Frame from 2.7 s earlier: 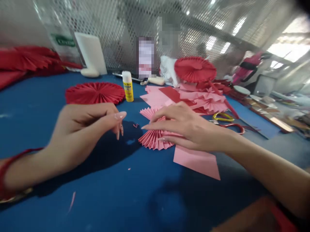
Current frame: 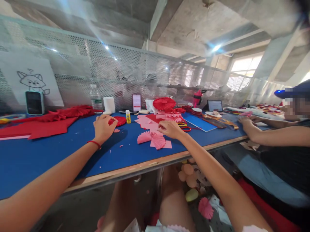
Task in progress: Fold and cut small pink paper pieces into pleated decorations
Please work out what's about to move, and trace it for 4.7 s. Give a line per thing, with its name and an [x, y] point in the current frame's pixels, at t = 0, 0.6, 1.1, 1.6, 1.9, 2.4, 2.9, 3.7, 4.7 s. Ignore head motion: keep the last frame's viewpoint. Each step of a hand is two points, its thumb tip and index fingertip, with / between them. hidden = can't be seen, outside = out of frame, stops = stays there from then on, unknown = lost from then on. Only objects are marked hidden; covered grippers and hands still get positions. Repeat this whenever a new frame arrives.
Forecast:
pink pleated paper fan: [151, 137] [150, 138] [151, 140] [152, 148] [153, 148] [154, 129] [157, 120] [160, 117] [155, 138]
flat pink paper sheet: [165, 144] [165, 144] [165, 149] [167, 149] [168, 148] [171, 147] [171, 147] [171, 147] [163, 149]
left hand: [117, 120]/[114, 119] [118, 122]/[117, 122] [126, 123]/[124, 123] [155, 133]/[154, 131] [155, 140]/[152, 139] [151, 123]/[152, 121] [153, 118]/[146, 110] [156, 116]/[146, 108] [134, 142]/[137, 137]
right hand: [157, 130]/[158, 128] [153, 143]/[149, 132] [157, 141]/[157, 133] [163, 135]/[162, 127] [165, 134]/[165, 127] [175, 131]/[170, 131] [175, 125]/[172, 128] [182, 119]/[176, 125] [168, 149]/[168, 139]

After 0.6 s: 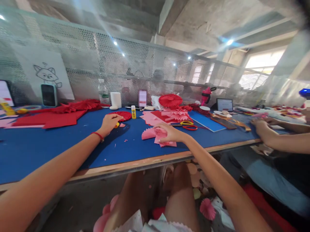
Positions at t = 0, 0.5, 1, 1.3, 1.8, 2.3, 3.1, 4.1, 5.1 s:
pink pleated paper fan: [154, 133] [155, 135] [156, 144] [157, 144] [158, 125] [163, 115] [166, 112] [160, 133] [160, 133]
flat pink paper sheet: [168, 143] [169, 146] [171, 145] [173, 145] [177, 144] [177, 144] [177, 144] [167, 146] [173, 146]
left hand: [124, 116]/[122, 116] [131, 117]/[129, 117] [159, 129]/[158, 126] [159, 136]/[156, 135] [156, 118]/[157, 116] [159, 113]/[152, 104] [162, 110]/[152, 101] [138, 136]/[142, 131] [141, 163]/[138, 144]
right hand: [157, 139]/[154, 127] [161, 137]/[162, 130] [167, 132]/[167, 124] [170, 131]/[170, 123] [181, 128]/[176, 128] [182, 121]/[178, 124] [190, 114]/[183, 121] [172, 146]/[172, 135] [150, 155]/[151, 140]

